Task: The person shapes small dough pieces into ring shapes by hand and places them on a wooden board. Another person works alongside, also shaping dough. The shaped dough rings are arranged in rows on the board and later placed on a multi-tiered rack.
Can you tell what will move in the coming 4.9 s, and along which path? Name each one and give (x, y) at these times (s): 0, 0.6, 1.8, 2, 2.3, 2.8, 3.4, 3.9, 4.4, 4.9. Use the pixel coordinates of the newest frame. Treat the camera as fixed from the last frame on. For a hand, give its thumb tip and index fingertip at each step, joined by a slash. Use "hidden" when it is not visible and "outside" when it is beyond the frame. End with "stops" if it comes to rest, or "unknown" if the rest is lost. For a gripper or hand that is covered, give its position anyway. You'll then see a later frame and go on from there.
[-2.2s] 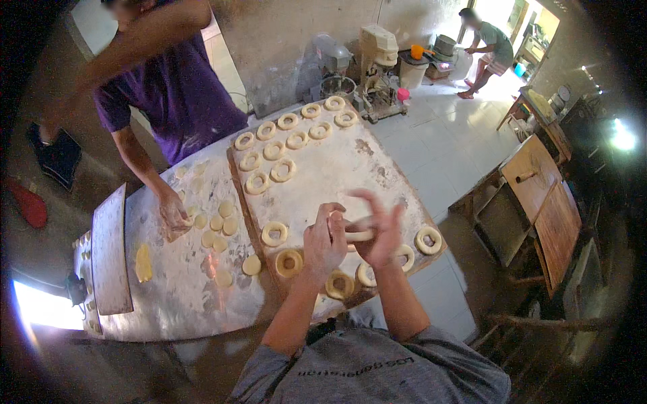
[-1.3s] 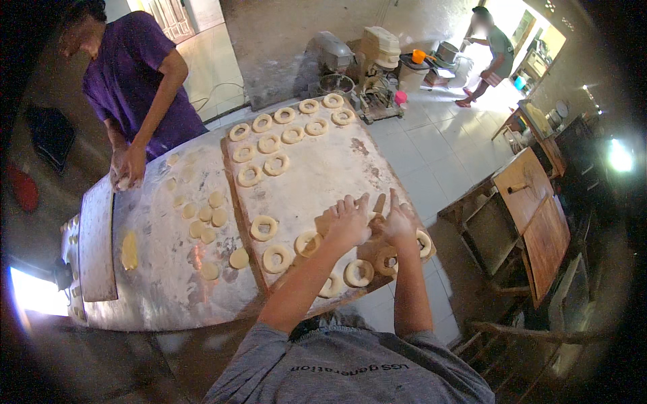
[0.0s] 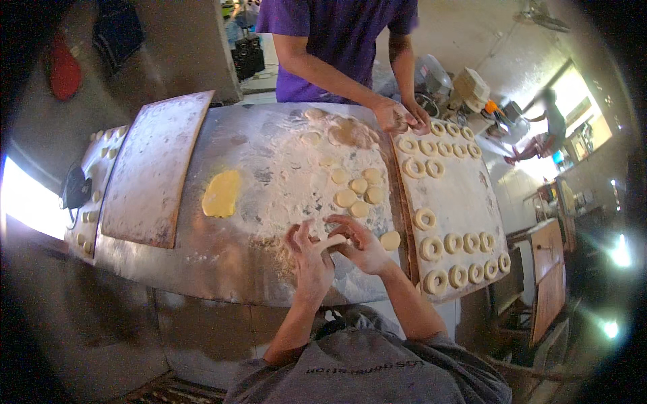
pale dough ring: (330, 242) (419, 239) (496, 234) (496, 231) (500, 235) stops
pale dough ring: hidden hidden hidden hidden hidden (342, 179) (348, 211) (399, 211) (475, 217) (459, 213)
left hand: (323, 242)/(318, 224) (397, 222)/(395, 215) (497, 229)/(492, 208) (495, 234)/(494, 212) (468, 214)/(461, 194) (340, 228)/(331, 227) (351, 218)/(344, 204) (372, 209)/(367, 198) (450, 204)/(446, 200) (458, 185)/(440, 170)
right hand: (335, 249)/(331, 216) (439, 216)/(406, 201) (495, 235)/(510, 225) (491, 236)/(509, 224) (470, 214)/(470, 207) (344, 189)/(344, 179) (350, 197)/(365, 166) (397, 206)/(385, 188) (484, 199)/(464, 183) (456, 184)/(453, 177)

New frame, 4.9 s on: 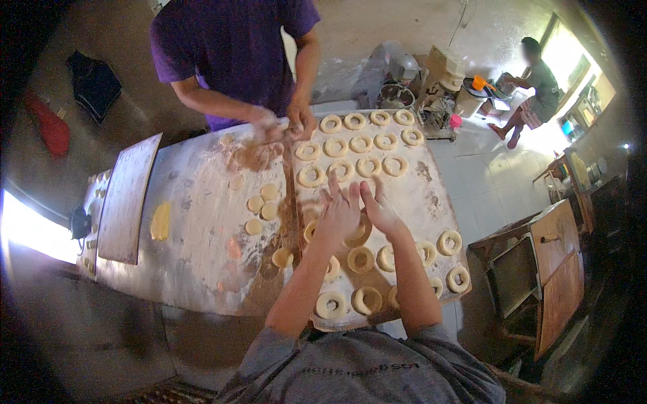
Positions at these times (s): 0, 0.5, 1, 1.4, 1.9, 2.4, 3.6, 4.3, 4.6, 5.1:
pale dough ring: hidden hidden (260, 232) (226, 232) (210, 245) (255, 247) (386, 220) (386, 226) stops
pale dough ring: (282, 258) (282, 258) (282, 258) (282, 258) (282, 258) (282, 258) (282, 258) (268, 253) (235, 262) (218, 258)
left hand: (353, 189)/(333, 175) (332, 232)/(327, 199) (246, 251)/(240, 241) (230, 240)/(235, 237) (214, 241)/(207, 223) (246, 230)/(248, 221) (382, 221)/(373, 193) (260, 268)/(255, 261) (238, 268)/(233, 253) (212, 253)/(210, 239)
right hand: (361, 186)/(373, 177) (348, 223)/(358, 197) (262, 231)/(263, 220) (237, 239)/(240, 219) (226, 237)/(227, 215) (278, 213)/(261, 204) (386, 217)/(404, 191) (275, 256)/(277, 248) (246, 257)/(254, 237) (236, 237)/(240, 226)

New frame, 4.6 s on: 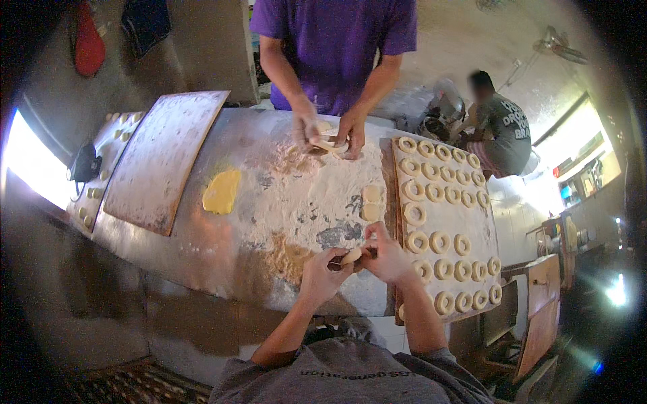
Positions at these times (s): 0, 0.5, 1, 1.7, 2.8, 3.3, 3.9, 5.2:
pale dough ring: (351, 257) (349, 251) (449, 248) (492, 234) (480, 247) stops
pale dough ring: hidden hidden hidden hidden (363, 208) (351, 214) (369, 220) (480, 235)
left hand: (350, 263)/(345, 247) (340, 244)/(332, 228) (436, 225)/(431, 219) (492, 224)/(481, 218) (347, 222)/(338, 208) (342, 217)/(340, 204) (374, 216)/(373, 211) (498, 219)/(488, 205)
right hand: (356, 253)/(364, 234) (365, 232)/(360, 220) (467, 236)/(441, 219) (494, 225)/(486, 220) (364, 206)/(370, 200) (351, 205)/(362, 182) (393, 215)/(375, 208) (499, 221)/(501, 217)

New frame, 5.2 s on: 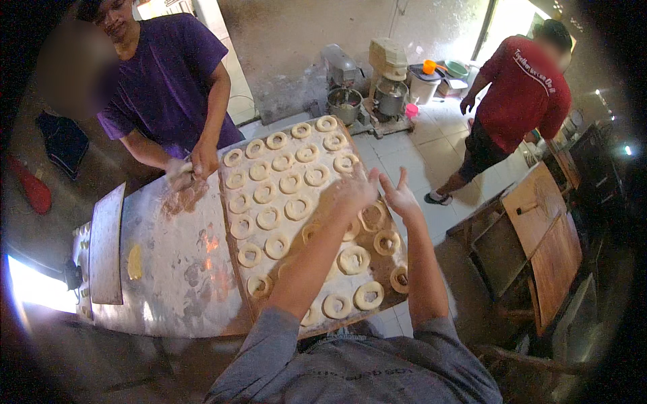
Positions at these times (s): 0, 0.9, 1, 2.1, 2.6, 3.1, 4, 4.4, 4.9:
pale dough ring: (354, 260) (354, 260) (354, 260) (354, 260) (354, 260) (354, 260) (338, 232) (340, 231) (189, 360)
pale dough ring: (386, 242) (386, 242) (386, 242) (386, 242) (386, 242) (386, 242) (368, 217) (373, 212) (192, 341)
pale dough ring: (277, 245) (277, 245) (277, 245) (277, 245) (277, 245) (277, 245) (270, 253) (265, 260) (177, 380)
pale dough ring: (312, 240) (312, 240) (312, 240) (312, 240) (312, 240) (312, 240) (308, 245) (304, 248) (180, 372)
pale dough ring: (342, 232) (342, 232) (342, 232) (342, 232) (342, 232) (342, 232) (322, 208) (318, 202) (159, 335)
pale dough ring: (375, 205) (373, 211) (374, 207) (346, 220) (374, 212) (374, 212) (352, 192) (354, 181) (166, 307)
floured wooden board: (305, 217) (305, 217) (305, 217) (305, 217) (305, 217) (305, 217) (294, 226) (289, 226) (166, 348)
left hand: (373, 180)/(355, 169) (368, 216)/(361, 190) (368, 215)/(362, 190) (332, 237)/(332, 226) (232, 317)/(229, 312) (250, 319)/(250, 321) (236, 305)/(246, 298) (238, 323)/(262, 313) outside
right hand: (383, 180)/(395, 170) (372, 217)/(391, 186) (372, 214)/(392, 183) (367, 242)/(353, 227) (435, 281)/(431, 275) (422, 267)/(420, 266) (409, 227)/(396, 244) (427, 232)/(417, 224) (155, 295)/(161, 276)

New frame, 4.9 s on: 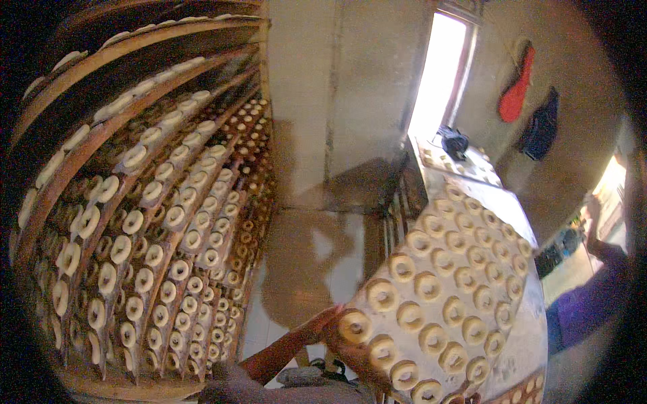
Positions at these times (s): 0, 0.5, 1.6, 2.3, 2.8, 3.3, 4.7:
pale dough ring: (474, 330) (417, 138) hidden hidden hidden hidden hidden
pale dough ring: (494, 343) (431, 126) hidden hidden hidden hidden hidden
pale dough ring: (427, 286) (350, 130) hidden hidden hidden hidden hidden
pale dough ring: (455, 309) (381, 119) hidden hidden hidden hidden hidden
pale dough ring: (483, 298) (405, 119) hidden hidden hidden hidden hidden
pale dough ring: (503, 315) (419, 113) hidden hidden hidden hidden hidden
floured wooden board: (450, 283) (362, 137) (258, 44) (245, 42) (235, 46) hidden hidden
left hand: (333, 301)/(359, 315) (326, 229)/(342, 232) (260, 61)/(253, 63) (230, 60)/(228, 61) (221, 56)/(220, 62) (302, 274)/(297, 279) (444, 307)/(450, 309)
right hand: (518, 312)/(513, 308) (457, 111)/(456, 116) (290, 35)/(287, 39) (234, 35)/(232, 39) (228, 73)/(219, 73) (277, 259)/(275, 260) (461, 330)/(467, 331)

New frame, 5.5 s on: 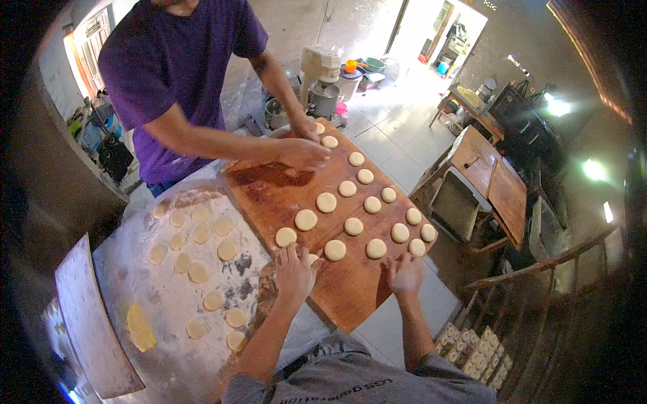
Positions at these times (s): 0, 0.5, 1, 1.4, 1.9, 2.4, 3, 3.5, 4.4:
round dough disc: (309, 260) (328, 263) hidden hidden hidden hidden hidden hidden hidden
round dough disc: (402, 263) (341, 282) (273, 297) (273, 297) (273, 297) (273, 297) hidden hidden hidden
round dough disc: (376, 248) (380, 244) (238, 272) (246, 273) (246, 273) (246, 273) hidden hidden hidden
round dough disc: (372, 204) (372, 204) (372, 204) (372, 204) (372, 204) (361, 226) hidden hidden hidden
round dough disc: (400, 232) (400, 232) (400, 232) (400, 232) (400, 232) (376, 241) (199, 300) hidden hidden
round dough disc: (388, 195) (388, 195) (388, 195) (388, 195) (388, 195) (388, 195) (388, 195) (388, 195) (366, 252)
round dough disc: (428, 233) (428, 233) (428, 233) (428, 233) (428, 233) (428, 233) (428, 233) (428, 233) (412, 222)
left hand: (312, 261)/(303, 251) (343, 261)/(334, 257) (245, 335)/(234, 325) (215, 331)/(209, 325) (365, 229)/(358, 220) (360, 228)/(353, 222) (225, 341)/(215, 326) (191, 326)/(188, 315) (368, 255)/(362, 246)
right hand: (390, 261)/(398, 262) (364, 254)/(374, 248) (240, 273)/(239, 265) (306, 269)/(307, 258) (402, 242)/(407, 242) (369, 244)/(368, 234) (204, 305)/(198, 296) (284, 294)/(280, 285) (388, 218)/(391, 209)

